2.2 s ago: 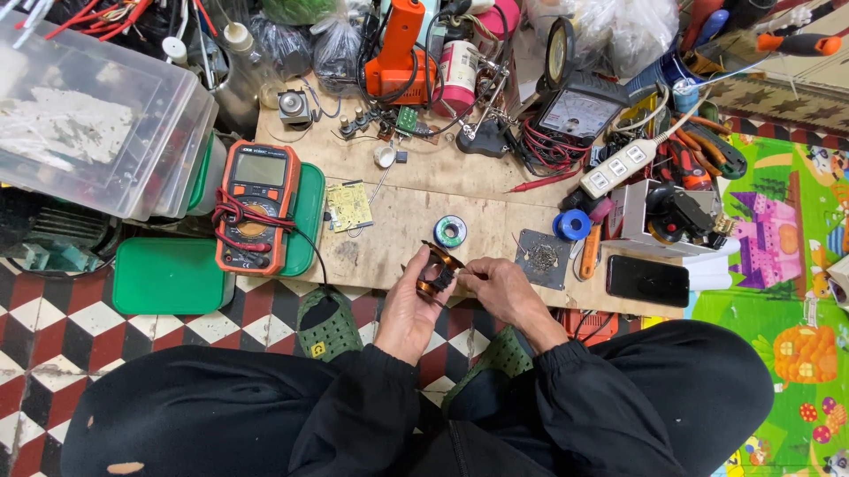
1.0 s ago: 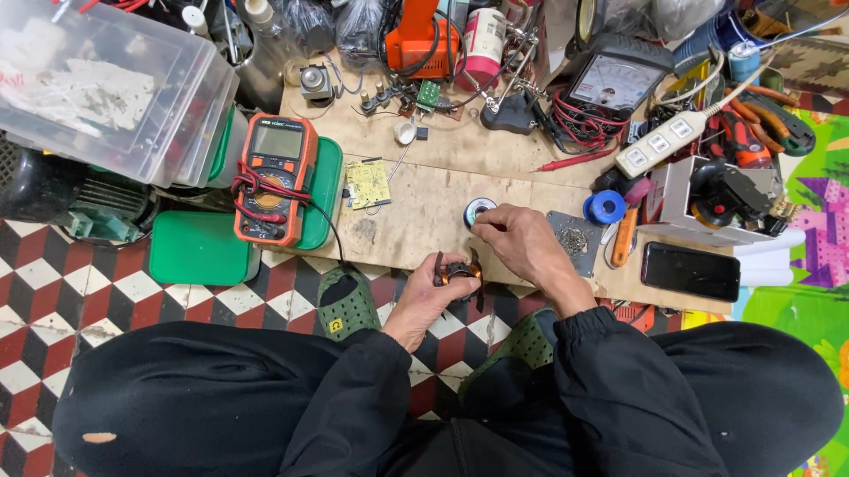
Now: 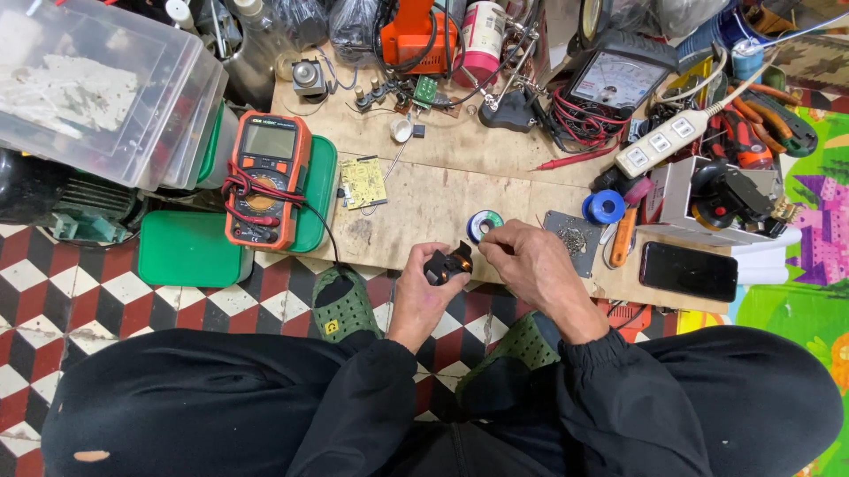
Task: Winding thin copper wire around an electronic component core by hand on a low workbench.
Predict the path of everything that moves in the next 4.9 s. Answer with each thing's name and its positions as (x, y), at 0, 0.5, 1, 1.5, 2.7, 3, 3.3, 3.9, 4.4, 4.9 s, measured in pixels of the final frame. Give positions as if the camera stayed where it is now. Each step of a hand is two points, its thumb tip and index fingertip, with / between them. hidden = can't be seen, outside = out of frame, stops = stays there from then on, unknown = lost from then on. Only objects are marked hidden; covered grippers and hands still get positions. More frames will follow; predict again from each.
black motor stator with copper coils: (447, 266) (444, 259) (443, 258) (438, 260) (435, 266) (434, 269) (438, 270) (442, 273) (459, 297) (462, 297)
left hand: (467, 279)/(444, 250) (465, 264)/(441, 249) (466, 260)/(441, 247) (444, 247)/(426, 249) (426, 248)/(433, 259) (426, 257)/(443, 267) (430, 259)/(454, 267) (433, 263)/(458, 270) (465, 268)/(460, 279) (481, 295)/(464, 280)
right hand: (484, 247)/(479, 249) (490, 269)/(487, 275) (484, 277)/(483, 288) (479, 286)/(477, 294) (476, 267)/(467, 264) (474, 266)/(464, 262) (471, 268)/(461, 265) (467, 262)/(457, 259) (469, 259)/(458, 253) (473, 251)/(465, 247)

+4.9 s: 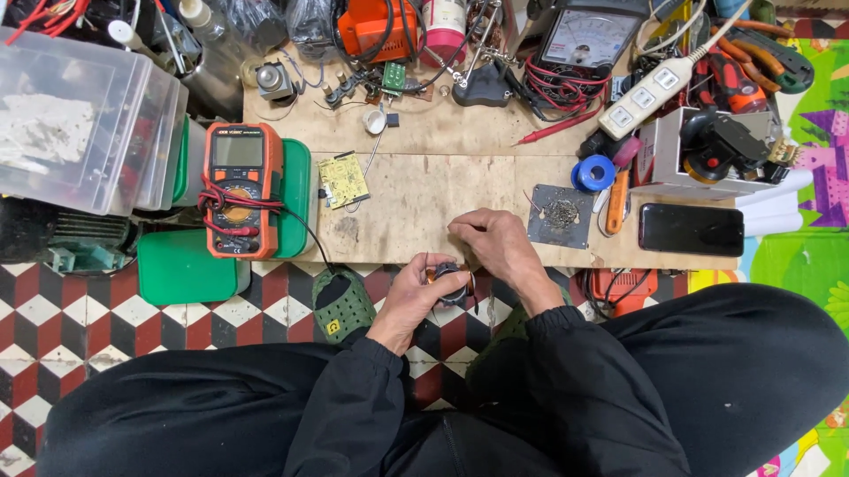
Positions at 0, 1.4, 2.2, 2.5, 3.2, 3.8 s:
black motor stator with copper coils: (450, 281) (430, 261) (431, 258) (430, 256) (426, 253) (422, 251)
left hand: (467, 277)/(451, 264) (447, 270)/(421, 236) (447, 269)/(424, 232) (445, 268)/(422, 230) (447, 257)/(414, 229) (447, 254)/(414, 231)
right hand: (456, 234)/(449, 230) (463, 250)/(457, 251) (458, 252)/(451, 258) (458, 250)/(455, 255) (459, 258)/(454, 263) (462, 258)/(458, 262)

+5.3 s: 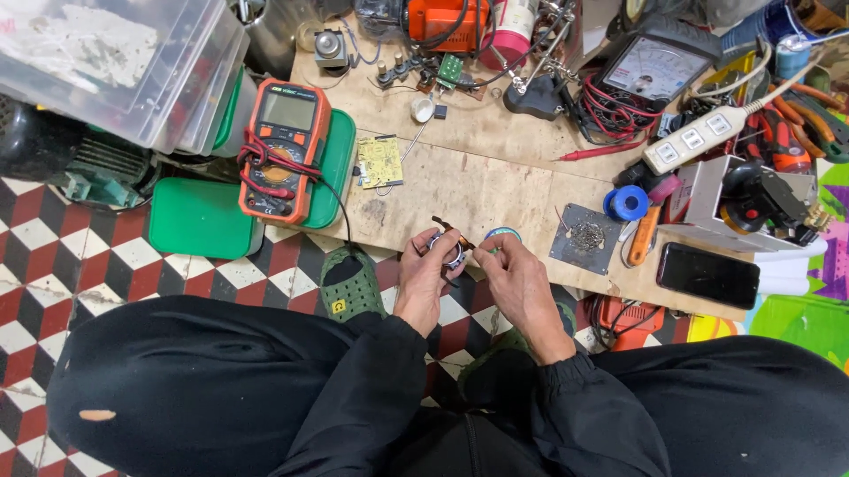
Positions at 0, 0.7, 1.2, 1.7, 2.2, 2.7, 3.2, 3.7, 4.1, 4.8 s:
black motor stator with copper coils: (448, 248) (451, 251) (454, 251) (461, 243) (460, 237) (459, 240) (454, 241) (447, 237) (442, 234) (438, 234)
left hand: (458, 230)/(440, 232) (447, 226)/(442, 239) (417, 241)/(444, 275) (463, 268)/(455, 217) (467, 249)/(455, 231) (463, 236)/(457, 235) (473, 235)/(454, 238) (468, 231)/(444, 235) (461, 227)/(440, 232) (451, 217)/(436, 225)
right hand: (480, 255)/(481, 256) (476, 247)/(468, 243) (485, 236)/(478, 233) (484, 230)/(478, 228) (487, 239)/(484, 227) (485, 241)/(478, 238) (478, 245)/(470, 235) (476, 252)/(472, 231) (474, 257)/(474, 230) (484, 250)/(480, 229)

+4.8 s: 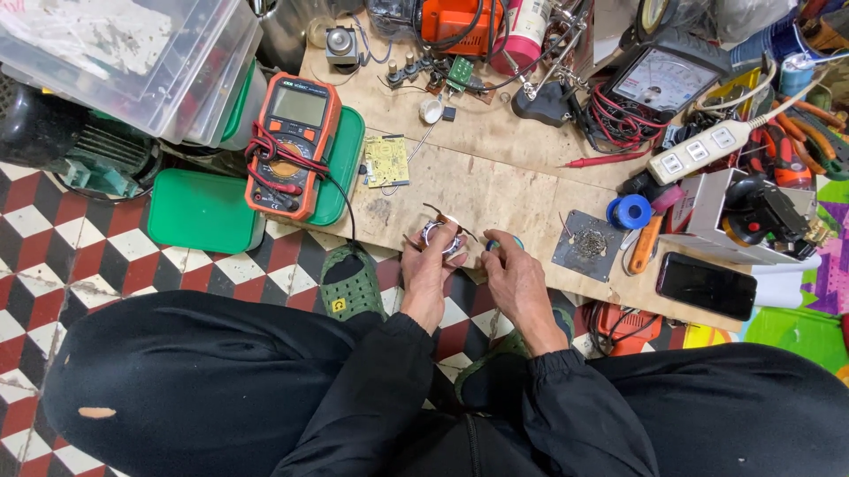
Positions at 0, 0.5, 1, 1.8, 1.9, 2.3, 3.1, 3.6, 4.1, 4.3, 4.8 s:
black motor stator with copper coils: (443, 238) (442, 236) (451, 238) (480, 259) (481, 258) (483, 261) (478, 259) (468, 248) (462, 242) stops
left hand: (457, 222)/(441, 229) (452, 219)/(442, 230) (447, 217)/(452, 231) (498, 261)/(482, 253) (500, 266)/(484, 252) (503, 281)/(490, 249) (498, 282)/(487, 246) (485, 267)/(468, 236) (481, 253)/(462, 228) (480, 247)/(464, 234) (469, 234)/(455, 240)
right hand: (489, 257)/(485, 235) (491, 250)/(481, 255) (489, 250)/(483, 261) (504, 236)/(492, 236) (504, 233)/(492, 236) (508, 225)/(500, 225) (522, 226)/(512, 228) (516, 247)/(512, 249) (505, 259)/(502, 267) (499, 261)/(500, 271) (495, 268)/(494, 276)

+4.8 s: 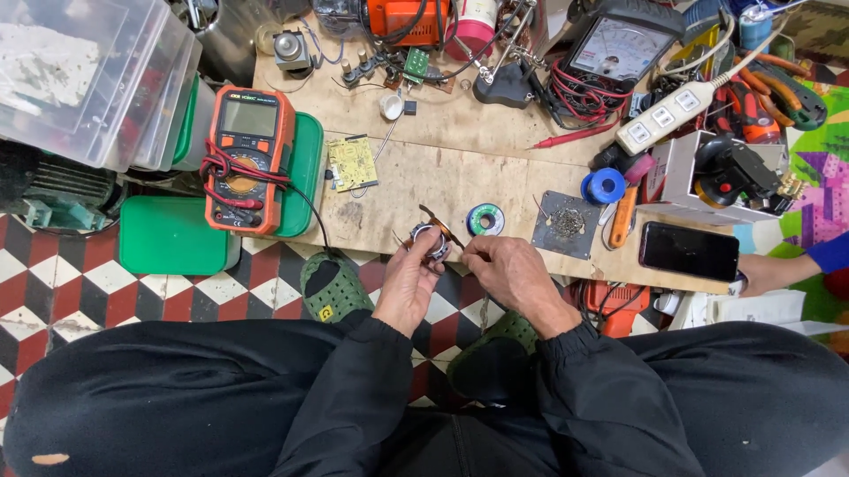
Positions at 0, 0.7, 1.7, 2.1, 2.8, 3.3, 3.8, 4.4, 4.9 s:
black motor stator with copper coils: (430, 241) (434, 245) (453, 263) (444, 254) (432, 243) (427, 238) (429, 239) (443, 253) (442, 245)
small copper wire spool with green label: (486, 221) (486, 221) (486, 221) (486, 221) (480, 237) (478, 239) (481, 206) stops
left hand: (439, 228)/(428, 235) (426, 221)/(433, 236) (469, 263)/(459, 251) (457, 250)/(445, 236) (430, 226)/(426, 234) (422, 222)/(418, 230) (414, 219)/(424, 225) (441, 228)/(441, 235) (437, 220)/(436, 226)
right hand: (469, 259)/(469, 267) (469, 256)/(466, 264) (475, 226)/(464, 222) (476, 234)/(470, 233) (470, 261)/(468, 268) (466, 266)/(463, 269) (461, 251)/(455, 246) (467, 240)/(454, 228) (472, 237)/(454, 226)

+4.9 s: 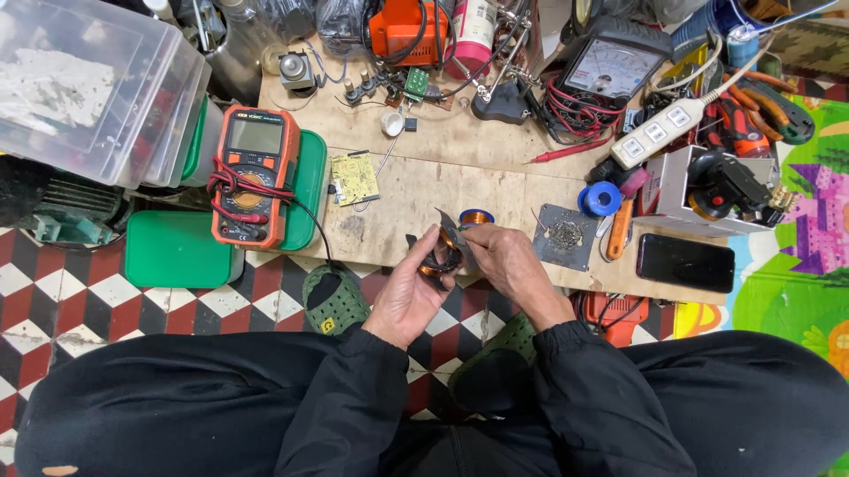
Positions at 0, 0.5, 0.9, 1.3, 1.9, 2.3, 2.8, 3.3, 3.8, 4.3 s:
black motor stator with copper coils: (440, 254) (443, 259) (420, 244) (415, 198) (386, 170) (368, 152) (341, 149) (384, 185) (394, 183) (395, 160)
small copper wire spool with green label: (476, 220) (476, 220) (476, 220) (476, 220) (476, 220) (512, 193) (509, 193) (504, 193) hidden hidden
left hand: (436, 230)/(434, 235) (449, 228)/(445, 242) (420, 215)/(433, 225) (436, 165)/(430, 187) (414, 140)/(397, 157) (393, 110)/(385, 138) (359, 104)/(380, 125) (398, 214)/(402, 167) (402, 219)/(407, 164) (412, 192)/(405, 146)
right hand: (470, 246)/(453, 235) (479, 223)/(466, 201) (502, 198)/(492, 170) (538, 174)/(529, 175) (490, 248)/(500, 252) (497, 231)/(500, 248) (426, 129)/(394, 115) (435, 160)/(446, 178) (435, 162)/(446, 182) (450, 188)/(468, 216)

